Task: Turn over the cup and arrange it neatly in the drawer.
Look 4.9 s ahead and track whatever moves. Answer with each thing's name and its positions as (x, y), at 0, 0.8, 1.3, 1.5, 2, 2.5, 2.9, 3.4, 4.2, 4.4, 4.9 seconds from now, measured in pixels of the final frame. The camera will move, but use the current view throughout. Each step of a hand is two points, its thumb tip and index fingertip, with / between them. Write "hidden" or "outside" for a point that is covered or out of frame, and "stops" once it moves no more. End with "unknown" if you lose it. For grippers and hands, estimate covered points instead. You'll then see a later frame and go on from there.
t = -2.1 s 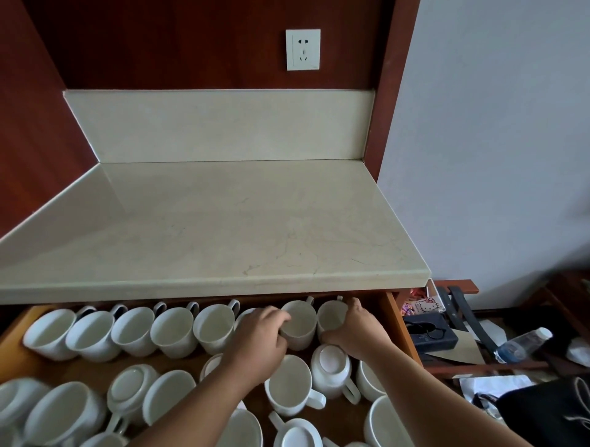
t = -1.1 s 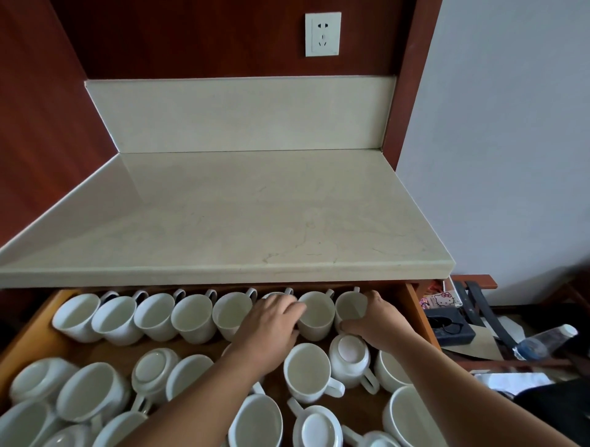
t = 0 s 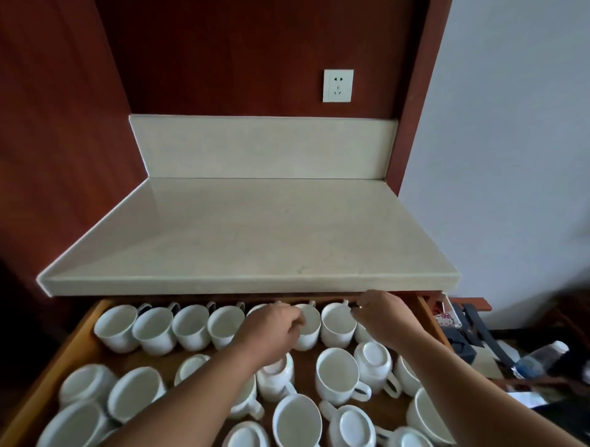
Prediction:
white mug: (87, 387) (87, 387) (83, 387) (81, 387) (77, 388) (63, 320) (29, 353) (78, 361) (92, 367) stops
white mug: (136, 394) (136, 394) (136, 394) (136, 394) (136, 394) (136, 394) (136, 394) (136, 394) (130, 395) (130, 394) (126, 386)
left hand: (295, 321)/(303, 319) (69, 399)/(80, 385) (94, 382)/(94, 374) (103, 383)/(97, 378) (92, 381)/(96, 365) (66, 298)/(77, 301) (40, 341)/(77, 302) (93, 372)/(80, 332) (91, 363)/(96, 346) (92, 364)/(99, 349) (98, 375)/(100, 343)
right hand: (358, 312)/(365, 321) (168, 363)/(170, 362) (87, 413)/(131, 370) (84, 405)/(125, 367) (119, 361)/(142, 361) (81, 293)/(105, 323) (38, 321)/(56, 326) (90, 400)/(139, 368) (89, 397)/(143, 367) (88, 397)/(141, 367) (90, 405)/(131, 357)

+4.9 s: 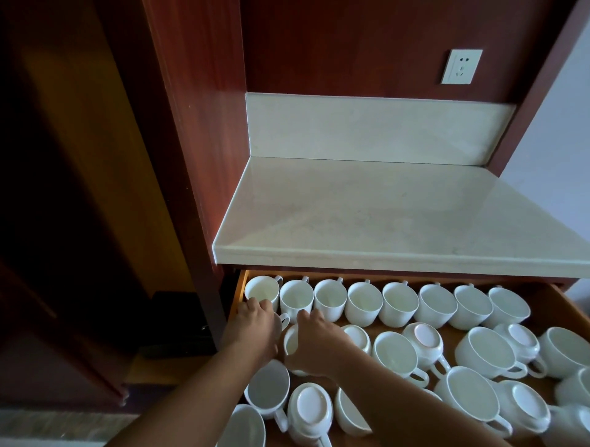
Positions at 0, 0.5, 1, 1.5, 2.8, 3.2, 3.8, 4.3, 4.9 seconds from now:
white mug: (276, 326) (273, 329) (267, 327) (261, 325) (276, 328) stops
white mug: (296, 348) (295, 345) (298, 344) (297, 338) (310, 330) stops
white mug: (356, 340) (356, 340) (356, 340) (356, 340) (356, 340) (382, 348) (398, 313) (364, 267) (377, 322)
white mug: (396, 356) (396, 356) (396, 356) (396, 356) (396, 356) (410, 357) (402, 359) (397, 359) (397, 359)
left hand: (272, 336)/(266, 308) (271, 339)/(272, 307) (272, 336)/(273, 326) (257, 337)/(263, 337) (348, 340)/(350, 320) (367, 360)/(363, 326) (366, 308)/(347, 288) (346, 277)/(334, 258) (369, 323)/(361, 284)
right hand: (283, 361)/(299, 323) (301, 368)/(285, 317) (306, 360)/(289, 313) (291, 350)/(309, 322) (383, 330)/(383, 317) (390, 367)/(390, 336) (389, 372)/(379, 329) (380, 264)/(375, 274) (376, 321)/(355, 298)

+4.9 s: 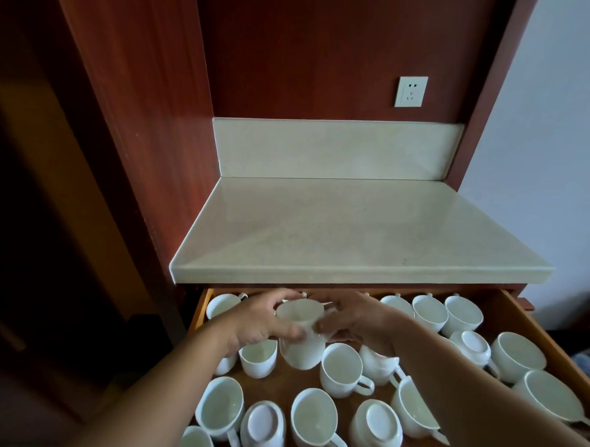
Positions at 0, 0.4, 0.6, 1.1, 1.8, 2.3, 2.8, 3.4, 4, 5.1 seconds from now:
white mug: (302, 333) (306, 342) (306, 342) (303, 349) (300, 349) stops
white mug: (342, 370) (342, 370) (339, 368) (336, 370) (333, 358) (332, 355) (333, 349) (332, 350) (328, 348) (328, 348)
white mug: (379, 364) (379, 364) (379, 364) (379, 364) (379, 364) (379, 364) (379, 364) (379, 364) (383, 356) (392, 289)
left hand: (309, 335)/(307, 297) (322, 350)/(300, 304) (319, 352)/(300, 327) (313, 360)/(299, 329) (316, 372)/(299, 336) (289, 364)/(298, 365) (295, 373)/(303, 366) (265, 358)/(282, 329) (383, 347)/(381, 325) (437, 315)/(397, 268)
right hand: (316, 332)/(301, 311) (336, 356)/(343, 348) (325, 378)/(341, 344) (334, 381)/(332, 346) (342, 370)/(332, 327) (321, 362)/(342, 337) (326, 359)/(345, 330) (326, 361)/(346, 329) (431, 340)/(441, 347) (425, 282)/(409, 297)

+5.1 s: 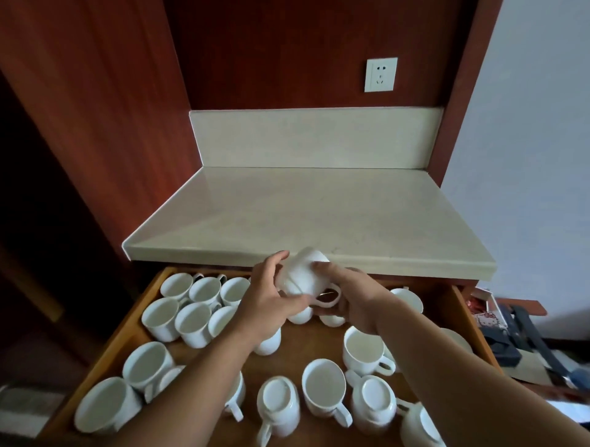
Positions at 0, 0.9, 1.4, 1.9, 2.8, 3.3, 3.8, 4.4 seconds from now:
white mug: (305, 275) (309, 324) (311, 332) (312, 332) (307, 334) (303, 330) (304, 323) (302, 329)
white mug: (364, 350) (356, 348) (351, 345) (341, 341) (338, 339) (337, 334) (336, 332) (348, 328)
left hand: (314, 299)/(294, 254) (318, 336)/(298, 307) (322, 343)/(305, 312) (320, 344)/(304, 316) (283, 364)/(298, 359) (285, 360)/(294, 354) (310, 340)/(306, 337) (416, 353)/(406, 325)
right hand: (311, 268)/(308, 282) (340, 340)/(364, 324) (346, 353)/(354, 328) (348, 357)/(336, 320) (342, 357)/(347, 319) (348, 351)/(350, 321) (345, 348)/(351, 317) (439, 350)/(439, 328)

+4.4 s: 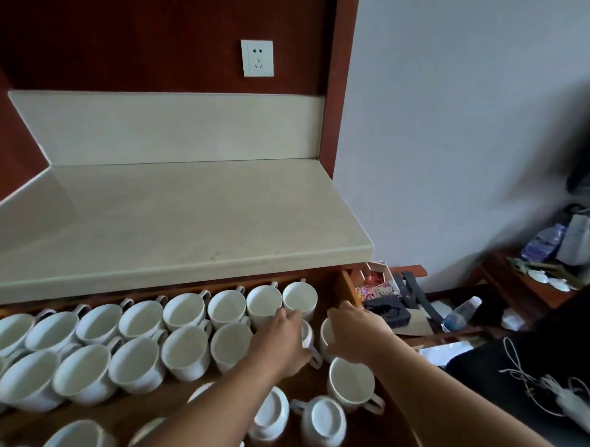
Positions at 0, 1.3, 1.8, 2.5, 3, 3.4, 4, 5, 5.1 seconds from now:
white mug: (302, 335) (305, 343) (290, 345) (286, 345) (282, 345) (281, 342) (249, 349) stops
white mug: (329, 338) (329, 338) (329, 338) (328, 343) (329, 341) (329, 340) (319, 339) (311, 334) (312, 334)
left hand: (309, 348)/(300, 321) (322, 364)/(292, 311) (292, 367)/(287, 317) (282, 361)/(280, 324) (278, 359)/(279, 317) (276, 355)/(279, 317) (258, 354)/(254, 316) (243, 354)/(262, 325) (245, 356)/(262, 327)
right hand: (329, 340)/(330, 317) (296, 345)/(295, 324) (317, 324)/(331, 317) (325, 337)/(330, 317) (324, 340)/(328, 317) (324, 344)/(326, 318) (316, 339)/(322, 311) (304, 349)/(322, 316) (302, 348)/(322, 315)

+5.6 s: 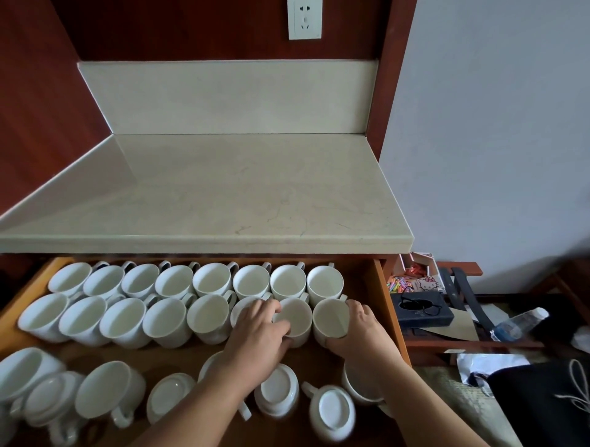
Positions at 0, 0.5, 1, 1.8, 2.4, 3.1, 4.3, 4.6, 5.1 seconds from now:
white mug: (331, 322) (297, 332) stops
white mug: (55, 400) (55, 400) (55, 400) (41, 406) outside (12, 317) (73, 331) (50, 356) (42, 376)
left hand: (289, 344)/(281, 339) (255, 326)/(256, 311) (53, 343)/(59, 339) (7, 393)/(27, 338) outside outside/(17, 319) (3, 402)/(28, 355) (32, 372)/(17, 374) (12, 379)/(9, 358)
right hand: (316, 333)/(344, 302) (285, 314)/(284, 295) (135, 351)/(139, 338) outside/(24, 381) outside outside (17, 344)/(84, 292) outside/(52, 318) outside/(45, 337)

